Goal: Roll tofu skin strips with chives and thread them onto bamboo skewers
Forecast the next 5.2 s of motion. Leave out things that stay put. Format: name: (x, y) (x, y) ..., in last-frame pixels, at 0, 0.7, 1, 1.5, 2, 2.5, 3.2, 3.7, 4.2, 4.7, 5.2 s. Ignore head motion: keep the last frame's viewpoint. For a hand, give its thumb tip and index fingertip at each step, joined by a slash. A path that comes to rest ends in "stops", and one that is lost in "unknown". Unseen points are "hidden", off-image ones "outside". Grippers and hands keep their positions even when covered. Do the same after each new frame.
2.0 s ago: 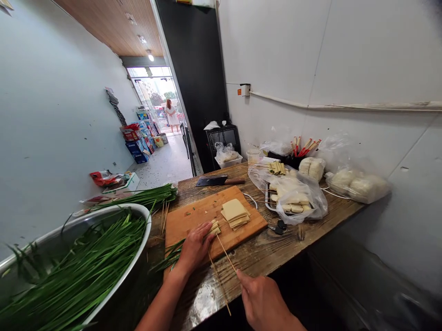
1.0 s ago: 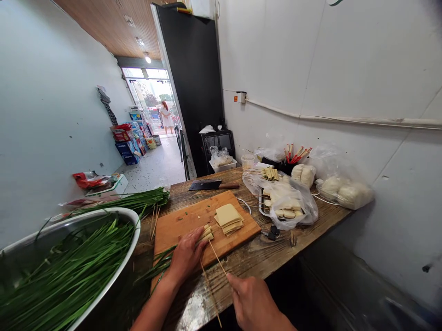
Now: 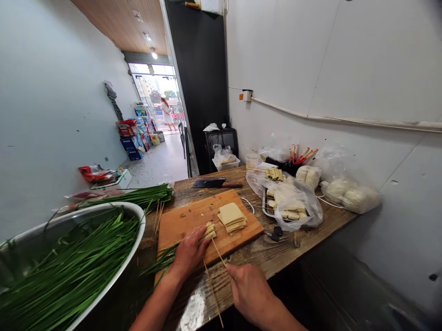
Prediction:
black cleaver with wooden handle: (213, 184) (213, 184) (213, 184) (213, 184) (213, 184) (213, 184) (213, 184) (214, 185) (216, 185) (217, 169) (214, 233)
bunch of tofu skin chive rolls: (209, 232) (209, 232) (209, 232) (210, 233) (210, 233) (200, 236) (200, 236) (197, 231) (198, 232) (197, 234) (188, 246)
bamboo skewer: (222, 258) (222, 259) (221, 256) (220, 255) (219, 254) (225, 264) (211, 267) (214, 252) (225, 251) (225, 251) (234, 265)
bamboo skewer: (213, 291) (213, 291) (213, 291) (213, 291) (213, 291) (213, 291) (213, 291) (204, 262) (217, 261) (219, 261) (231, 276)
bunch of green chive ends: (163, 259) (165, 264) (165, 264) (166, 267) (165, 267) (179, 248) (179, 248) (189, 239) (193, 244) stops
left hand: (209, 238)/(209, 228) (209, 236)/(209, 223) (208, 240)/(208, 227) (211, 238)/(209, 227) (211, 239)/(210, 229) (175, 255)/(177, 236) (187, 314)/(201, 305) (185, 247)/(189, 232) (187, 250)/(192, 244) (187, 254)/(192, 251) (188, 252)/(192, 256)
right hand: (235, 279)/(228, 278) (232, 272)/(224, 257) (227, 267)/(221, 253) (228, 269)/(221, 253) (229, 263)/(220, 257) (231, 261)/(233, 259) (216, 295)/(219, 284) unknown

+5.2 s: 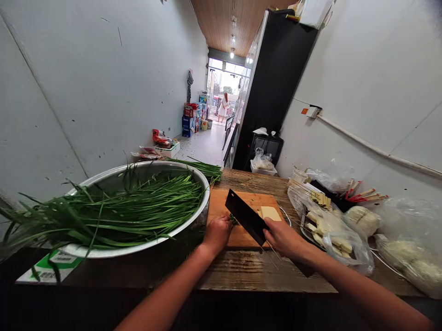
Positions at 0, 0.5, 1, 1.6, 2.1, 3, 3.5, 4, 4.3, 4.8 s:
black cleaver with wooden handle: (249, 221) (248, 220) (249, 221) (246, 222) (281, 216) (262, 219) (251, 215) stops
bunch of tofu skin chive rolls: (233, 219) (234, 219) (235, 220) (239, 216) (243, 213) stops
bamboo skewer: (274, 254) hidden hidden hidden (274, 239) (267, 242) (265, 236) (262, 240) stops
bamboo skewer: (269, 260) hidden hidden hidden (263, 241) (258, 247) (258, 248) (255, 251) stops
bunch of green chive ends: (228, 220) (229, 219) (229, 220) (228, 220) (186, 230) hidden hidden hidden hidden hidden
left hand: (233, 224)/(233, 228) (235, 223)/(234, 229) (235, 223)/(234, 229) (232, 222)/(234, 225) (201, 234)/(204, 229) (246, 212)/(247, 201) (248, 211)/(247, 206) stops
right hand: (265, 231)/(265, 232) (264, 231)/(263, 231) (265, 230)/(263, 228) (261, 232)/(258, 230) (311, 242)/(312, 247) (300, 239)/(295, 240) (281, 235)/(278, 232) (278, 234)/(275, 229) stops

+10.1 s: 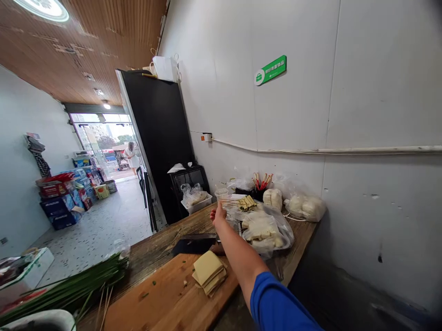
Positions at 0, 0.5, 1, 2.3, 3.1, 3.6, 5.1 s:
square tofu skin sheet: hidden (209, 270) (209, 270) (208, 272) (208, 267) (174, 321) (182, 312)
square tofu skin sheet: hidden hidden hidden hidden hidden (210, 275) (202, 257)

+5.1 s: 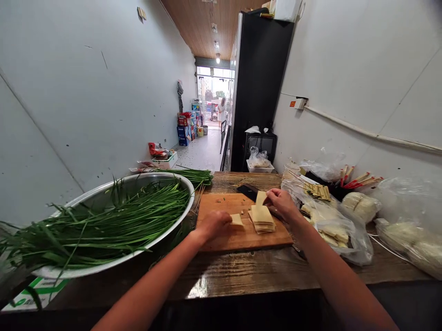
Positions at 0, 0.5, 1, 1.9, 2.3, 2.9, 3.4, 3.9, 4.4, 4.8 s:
square tofu skin sheet: (235, 220) (262, 211) (261, 215) stops
square tofu skin sheet: (262, 199) (284, 200) (225, 218) (226, 225) (226, 230) stops
small bunch of green chives: hidden hidden hidden hidden hidden hidden (148, 202) (159, 193) (157, 192) (162, 189)
left hand: (229, 220)/(230, 223) (252, 213)/(259, 215) (211, 219)/(219, 215) (222, 244)/(224, 244) (175, 230)/(184, 230) (122, 229)/(131, 226) (144, 212)/(151, 206) (147, 202)/(146, 209) (150, 203)/(143, 210) (148, 200)/(150, 194)
right hand: (266, 193)/(265, 198) (289, 194)/(287, 199) (235, 218)/(234, 222) (231, 233)/(230, 235) (228, 240)/(223, 235) (159, 217)/(159, 209) (153, 207)/(155, 207) (176, 196)/(168, 191) unknown

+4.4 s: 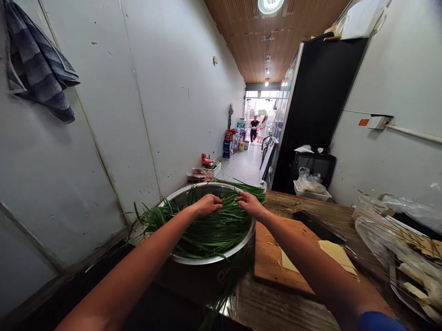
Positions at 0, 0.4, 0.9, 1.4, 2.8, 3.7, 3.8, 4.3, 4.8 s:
small bunch of green chives: (231, 199) (232, 196) (232, 196) (235, 189) (235, 199) (235, 199) (237, 196) (265, 201) (279, 204)
left hand: (226, 208)/(219, 212) (222, 205)/(222, 199) (228, 200)/(231, 199) (233, 201)/(231, 209) (234, 205)/(229, 215) (203, 208)/(204, 203) (218, 198)/(222, 196) (261, 207)/(259, 213) (281, 208)/(272, 215)

